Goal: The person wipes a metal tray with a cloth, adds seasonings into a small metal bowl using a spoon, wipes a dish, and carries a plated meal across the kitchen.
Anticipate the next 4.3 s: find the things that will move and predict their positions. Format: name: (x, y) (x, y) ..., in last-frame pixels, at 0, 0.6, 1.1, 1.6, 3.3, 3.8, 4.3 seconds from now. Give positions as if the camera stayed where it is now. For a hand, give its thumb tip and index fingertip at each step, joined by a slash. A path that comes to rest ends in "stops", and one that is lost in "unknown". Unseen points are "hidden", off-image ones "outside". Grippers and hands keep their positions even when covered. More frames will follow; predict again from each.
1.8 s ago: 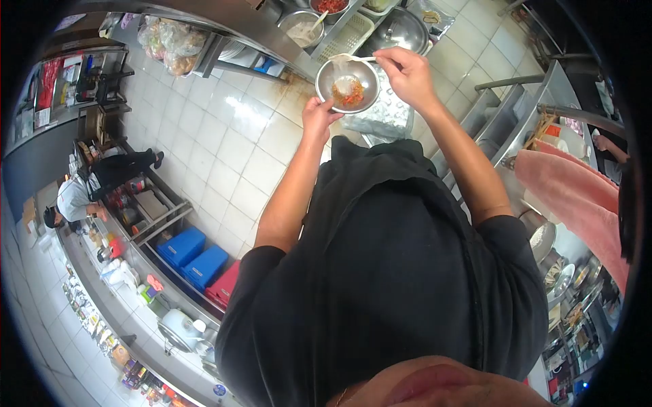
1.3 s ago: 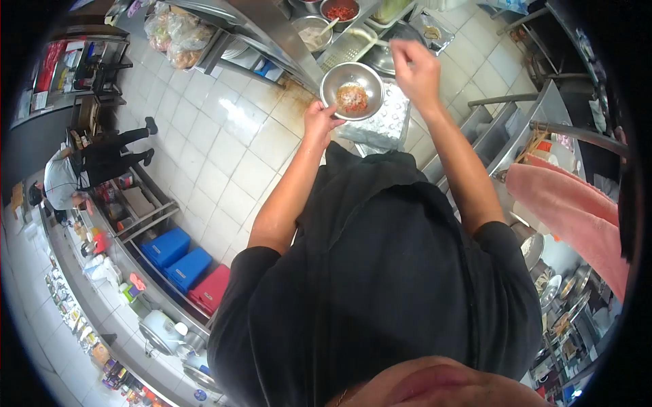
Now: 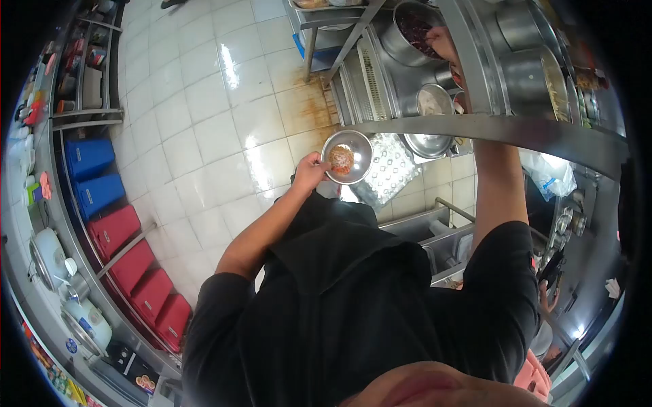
small steel bowl: (346, 157) (356, 155) (373, 158) (395, 212) hidden hidden hidden
pinch of dried red chilies: (429, 42) (407, 105) (384, 163) hidden hidden hidden hidden
left hand: (331, 163)/(326, 165) (339, 160)/(335, 162) (355, 159)/(352, 160) (379, 210)/(383, 204) unknown
right hand: (428, 44)/(426, 39) (462, 56)/(462, 53) (398, 165)/(399, 156) (417, 236)/(418, 233) unknown

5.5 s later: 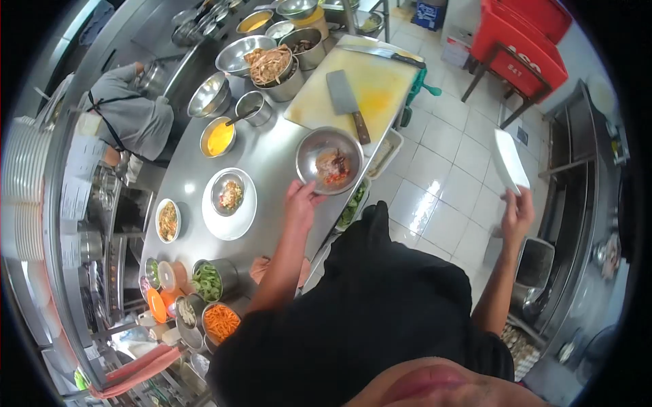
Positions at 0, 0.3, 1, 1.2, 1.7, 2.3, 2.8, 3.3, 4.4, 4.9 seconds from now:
small steel bowl: (329, 160) (354, 93) (387, 49) (385, 39) (381, 22) (391, 16) outside outside outside outside
white square dish: (509, 161) (528, 141) (468, 19) (442, 2) outside outside outside outside (373, 75) hidden
left hand: (312, 182)/(309, 183) (340, 108)/(338, 109) (383, 57)/(381, 57) (382, 48)/(380, 48) (382, 29)/(381, 30) (397, 25)/(395, 26) outside/(394, 1) (407, 19)/(406, 21) (396, 44)/(385, 44) unknown
right hand: (512, 192)/(514, 188) (529, 168)/(530, 166) (475, 33)/(476, 32) (449, 14)/(451, 12) outside outside outside outside outside unknown

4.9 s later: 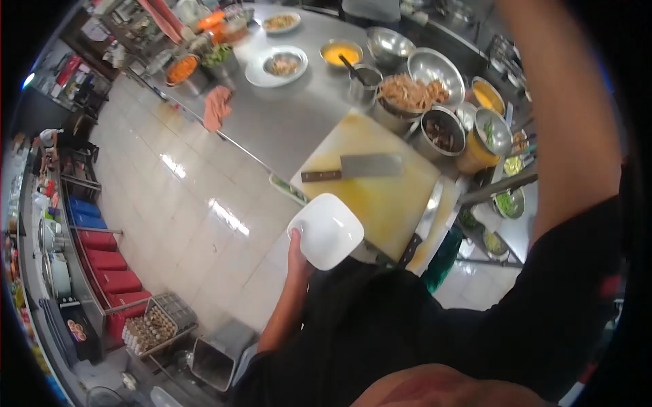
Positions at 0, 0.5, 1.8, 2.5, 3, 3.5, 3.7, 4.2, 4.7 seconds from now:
white square dish: hidden hidden (367, 215) (383, 227) (374, 206) (363, 215) (372, 215) (489, 248) (538, 255)
blue-grey cloth: hidden hidden (426, 224) (412, 233) (590, 112) hidden hidden hidden hidden

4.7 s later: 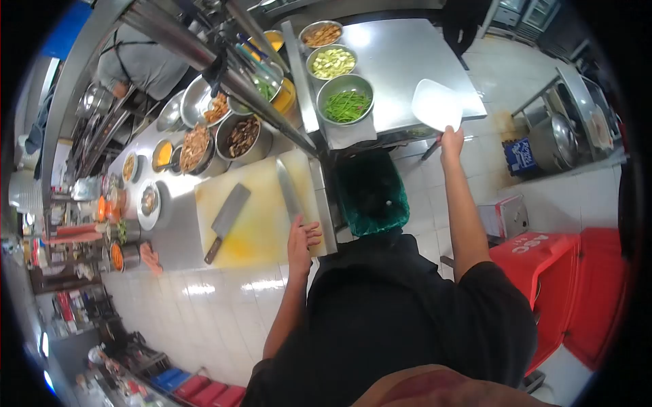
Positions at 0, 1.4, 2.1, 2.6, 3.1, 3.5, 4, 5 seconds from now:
white square dish: (437, 105) (278, 208) hidden hidden hidden hidden hidden hidden
white bowl of stir-fried noodles: hidden (130, 168) (130, 168) (130, 168) (130, 168) (130, 168) (129, 172) (93, 257)
left hand: (299, 229)/(299, 216) (247, 328)/(249, 324) (219, 335)/(221, 334) (229, 349)/(232, 349) (183, 342)/(186, 341) (165, 326)/(168, 326) (161, 321)/(164, 321) (174, 339)/(178, 339)
right hand: (447, 126)/(445, 125) (256, 274)/(252, 263) (153, 233)/(156, 235) (151, 205)/(149, 203) (139, 216)/(141, 217) (128, 187)/(132, 185) (129, 181)/(132, 175) (96, 266)/(98, 261)

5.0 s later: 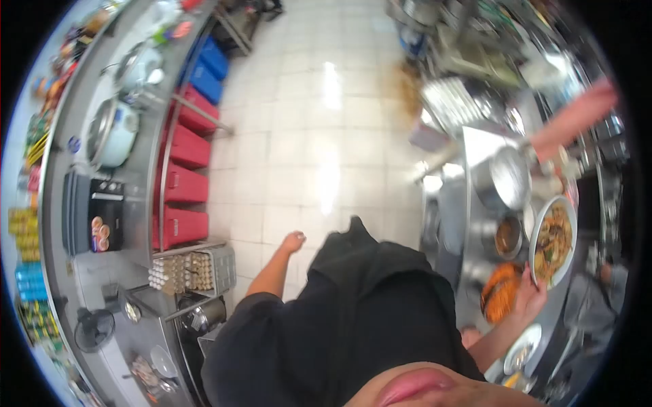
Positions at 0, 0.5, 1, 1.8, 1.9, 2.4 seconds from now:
white bowl of stir-fried noodles: (552, 242) (440, 91) (303, 13) (281, 12) (283, 14) (302, 22)
left hand: (306, 236)/(303, 235) (280, 195)/(280, 196) (237, 181)/(238, 185) (232, 152)/(233, 153) (235, 155)/(236, 156) (332, 194)/(332, 193)
right hand: (538, 275)/(539, 260) (445, 121)/(443, 115) (319, 23)/(320, 23) (296, 18)/(294, 20) (300, 20)/(297, 22) (313, 30)/(309, 27)

